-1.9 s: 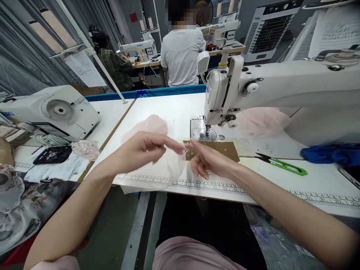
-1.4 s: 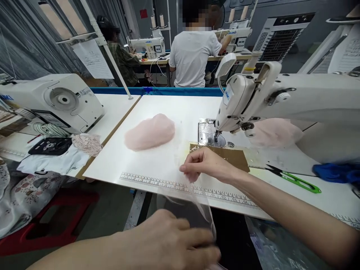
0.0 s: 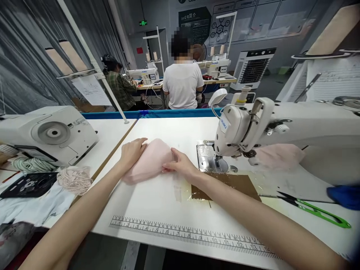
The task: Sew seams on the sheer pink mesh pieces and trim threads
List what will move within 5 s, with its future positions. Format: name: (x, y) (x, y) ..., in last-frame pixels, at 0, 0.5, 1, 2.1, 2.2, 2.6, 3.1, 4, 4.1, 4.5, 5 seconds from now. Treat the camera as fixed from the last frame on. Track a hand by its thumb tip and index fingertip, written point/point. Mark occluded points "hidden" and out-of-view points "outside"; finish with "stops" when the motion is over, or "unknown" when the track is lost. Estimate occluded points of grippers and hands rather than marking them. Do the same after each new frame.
green thread snips: (312, 209) (312, 209) hidden hidden hidden (326, 194) stops
sheer pink mesh piece: hidden hidden hidden (260, 154) (260, 153) (281, 214) (280, 250) (230, 203) (229, 203) (230, 199) (230, 199)
right hand: (162, 164)/(169, 147) (267, 202)/(249, 192) unknown

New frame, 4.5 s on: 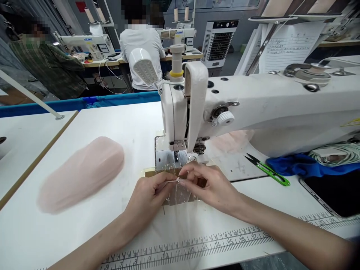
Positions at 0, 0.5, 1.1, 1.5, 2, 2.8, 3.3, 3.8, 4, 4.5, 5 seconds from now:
sheer pink mesh piece: (181, 204) (180, 205) (180, 211) (184, 213) (191, 203) (190, 196) (190, 196) (190, 194) stops
left hand: (171, 181)/(177, 183) (173, 181)/(179, 184) (173, 186)/(179, 186) (174, 189)/(174, 194) (175, 190)/(182, 179) (182, 184)/(181, 167) stops
right hand: (181, 181)/(180, 179) (181, 183)/(180, 183) (188, 190)/(181, 192) (181, 183)/(184, 188) (182, 165)/(183, 172) (187, 168)/(187, 171) (187, 169)/(187, 172) (187, 166)/(183, 165) (187, 166)/(183, 165) (188, 166)/(187, 166) (190, 165)/(186, 165)

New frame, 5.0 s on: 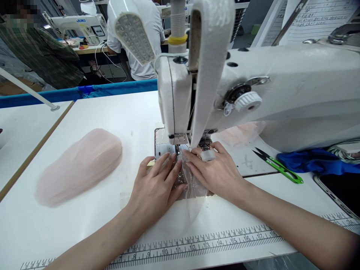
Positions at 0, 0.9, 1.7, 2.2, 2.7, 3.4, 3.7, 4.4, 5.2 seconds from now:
sheer pink mesh piece: (191, 189) (191, 187) (190, 184) (183, 181) (178, 162) (182, 175) (181, 169) (178, 163) (177, 163)
left hand: (184, 180)/(184, 161) (184, 180)/(182, 161) (181, 179)/(183, 162) (166, 186)/(173, 196) (176, 166)/(171, 171) (175, 191)/(187, 179) (176, 190)/(186, 179) (174, 170)/(182, 158) (175, 163)/(182, 160)
right hand: (192, 161)/(188, 160) (190, 160)/(187, 155) (196, 164)/(191, 163) (199, 178)/(199, 185) (197, 158)/(186, 159) (194, 177)/(190, 184) (194, 176)/(191, 183) (194, 160)/(188, 166) (190, 160)/(186, 162)

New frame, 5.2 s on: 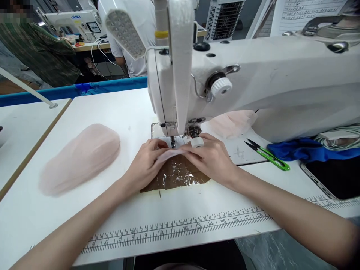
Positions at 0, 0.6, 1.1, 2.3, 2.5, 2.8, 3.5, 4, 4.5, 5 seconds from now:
sheer pink mesh piece: (172, 154) (177, 163) (176, 160) (175, 154) (175, 152) (175, 151) (172, 165) (175, 167) (179, 166) (179, 165)
left hand: (170, 154)/(177, 152) (173, 177)/(180, 165) (171, 171)/(179, 161) (167, 161)/(178, 153) (167, 159)/(176, 150) (167, 157)/(177, 149) (164, 158)/(168, 155) (171, 162)/(176, 152) (176, 166)/(177, 151) (177, 166)/(177, 150)
right hand: (183, 150)/(181, 152) (187, 162)/(183, 167) (186, 158)/(182, 163) (187, 150)/(180, 154) (188, 148)/(181, 153) (187, 147)/(182, 152) (186, 159)/(176, 162) (189, 159)/(181, 156) (186, 155)/(180, 149) (187, 155)/(181, 150)

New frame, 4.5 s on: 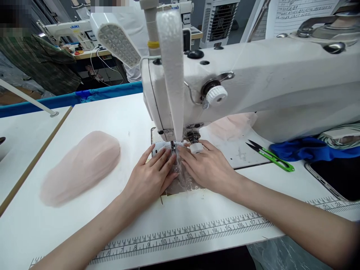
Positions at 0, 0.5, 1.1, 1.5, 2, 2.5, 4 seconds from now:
sheer pink mesh piece: (180, 171) (180, 170) (176, 170) (176, 166) (177, 166) (176, 165) (174, 155)
left hand: (176, 171)/(177, 156) (177, 171)/(177, 154) (179, 191)/(180, 163) (171, 174)/(177, 161) (169, 176)/(176, 165) (170, 173)/(176, 162) (172, 170)/(174, 156)
right hand: (186, 159)/(180, 153) (188, 159)/(181, 154) (187, 164)/(180, 161) (185, 171)/(178, 165) (188, 170)/(182, 174) (187, 166)/(181, 169) (187, 161)/(177, 160)

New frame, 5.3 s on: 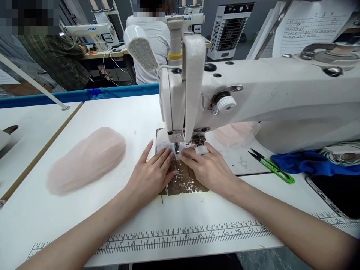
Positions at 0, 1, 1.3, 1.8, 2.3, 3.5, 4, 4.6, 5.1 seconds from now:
sheer pink mesh piece: (172, 150) (153, 146) (149, 149) (159, 186) (155, 215) (172, 229) (167, 182) (161, 199) (168, 202)
left hand: (176, 169)/(176, 154) (166, 165)/(167, 160) (158, 167)/(158, 168) (167, 170)/(165, 183) (153, 196)/(145, 205) (141, 215)/(165, 198) (165, 174)/(153, 188) (167, 171)/(153, 179) (176, 176)/(168, 177)
right hand: (192, 159)/(180, 156) (198, 155)/(183, 152) (191, 160)/(179, 155) (181, 171)/(169, 159) (179, 195)/(175, 197) (177, 180)/(172, 172) (171, 205)/(169, 178) (177, 184)/(175, 183) (179, 173)/(179, 173)

